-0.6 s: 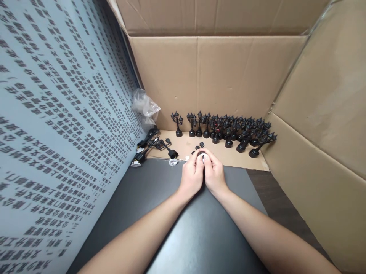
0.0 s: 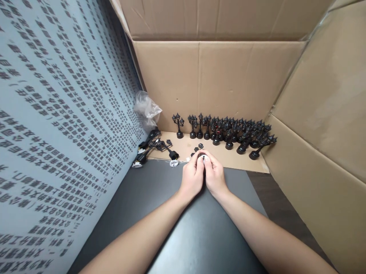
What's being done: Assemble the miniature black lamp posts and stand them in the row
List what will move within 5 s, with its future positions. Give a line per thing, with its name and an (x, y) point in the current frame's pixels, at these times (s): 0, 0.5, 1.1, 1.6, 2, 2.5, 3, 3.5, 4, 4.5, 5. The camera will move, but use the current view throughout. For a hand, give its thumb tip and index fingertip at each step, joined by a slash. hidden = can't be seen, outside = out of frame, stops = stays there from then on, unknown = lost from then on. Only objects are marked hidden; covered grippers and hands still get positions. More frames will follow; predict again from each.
left hand: (202, 158)/(205, 151) (202, 159)/(205, 151) (201, 157)/(204, 151) (199, 156)/(203, 150) (201, 157)/(204, 151) (201, 157)/(203, 151) (201, 157)/(201, 149) (196, 151)/(199, 157) (195, 152)/(195, 157) (200, 155)/(201, 148) (202, 157)/(202, 151)
right hand: (206, 157)/(198, 154) (207, 157)/(200, 152) (204, 158)/(200, 150) (204, 157)/(200, 150) (205, 157)/(199, 152) (204, 158)/(199, 152) (205, 157)/(199, 151) (205, 157)/(201, 149) (205, 157)/(204, 149) (203, 157)/(201, 149) (203, 157)/(202, 153)

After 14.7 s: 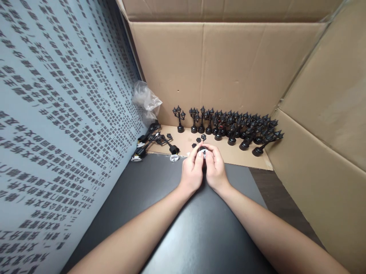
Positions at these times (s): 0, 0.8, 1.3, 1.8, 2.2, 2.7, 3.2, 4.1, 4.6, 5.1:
miniature black three-lantern lamp post: (202, 146) (203, 147) (202, 144) (199, 144) (193, 140) (218, 135) (234, 135) (231, 133) (229, 133) (229, 135)
left hand: (201, 152)/(203, 143) (203, 153)/(205, 146) (202, 152)/(203, 143) (196, 145)/(200, 155) (194, 140)/(198, 143) (218, 139)/(219, 139) (233, 142)/(232, 143) (229, 138)/(229, 138) (230, 138)/(228, 140) (230, 140)/(229, 141)
right hand: (208, 152)/(203, 146) (207, 153)/(204, 148) (208, 152)/(204, 145) (209, 152)/(203, 144) (212, 148)/(207, 140) (188, 177)/(194, 183) (157, 216)/(177, 203) (161, 200)/(177, 194) (171, 188)/(181, 189) (175, 185)/(186, 189)

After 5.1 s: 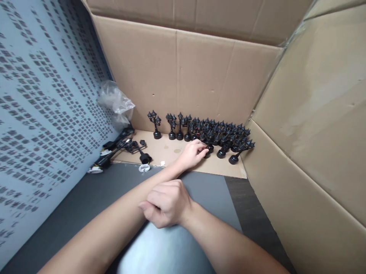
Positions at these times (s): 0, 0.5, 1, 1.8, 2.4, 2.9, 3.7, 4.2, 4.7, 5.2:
miniature black three-lantern lamp post: (142, 155) (142, 155) (142, 155) (142, 155) (138, 156) (141, 158) (148, 167) (148, 168) (149, 171) (150, 172)
left hand: (208, 150)/(208, 150) (208, 150)/(208, 151) (209, 151)/(207, 151) (176, 150)/(183, 150) (150, 159)/(141, 159) (139, 157)/(143, 160) (150, 171)/(154, 164) (155, 175)/(157, 164) (158, 181)/(158, 168) (160, 179)/(160, 168)
right hand: (137, 206)/(152, 209) (136, 205)/(151, 209) (135, 205)/(150, 208) (143, 200)/(157, 207) (144, 197)/(156, 205) (154, 184)/(161, 188) (154, 184)/(166, 171) (173, 166)/(174, 167) stops

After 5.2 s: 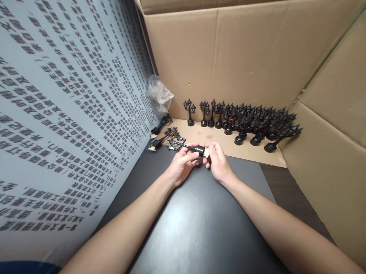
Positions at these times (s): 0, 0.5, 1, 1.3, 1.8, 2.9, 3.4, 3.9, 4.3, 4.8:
miniature black three-lantern lamp post: (191, 148) (195, 150) (199, 155) (195, 153) (195, 143) (198, 144) (201, 142) (203, 144) stops
left hand: (200, 155)/(198, 146) (205, 158)/(203, 148) (214, 163)/(210, 150) (210, 163)/(206, 150) (200, 151)/(204, 152) (200, 153)/(201, 144) (205, 155)/(201, 146) (204, 156)/(202, 147) (202, 155)/(200, 148) (201, 153)/(200, 149)
right hand: (210, 144)/(206, 148) (213, 144)/(206, 147) (222, 145)/(211, 143) (215, 144)/(209, 146) (201, 154)/(198, 144) (202, 152)/(201, 143) (206, 150)/(203, 141) (211, 150)/(205, 140) (206, 153)/(202, 140) (205, 153)/(200, 144)

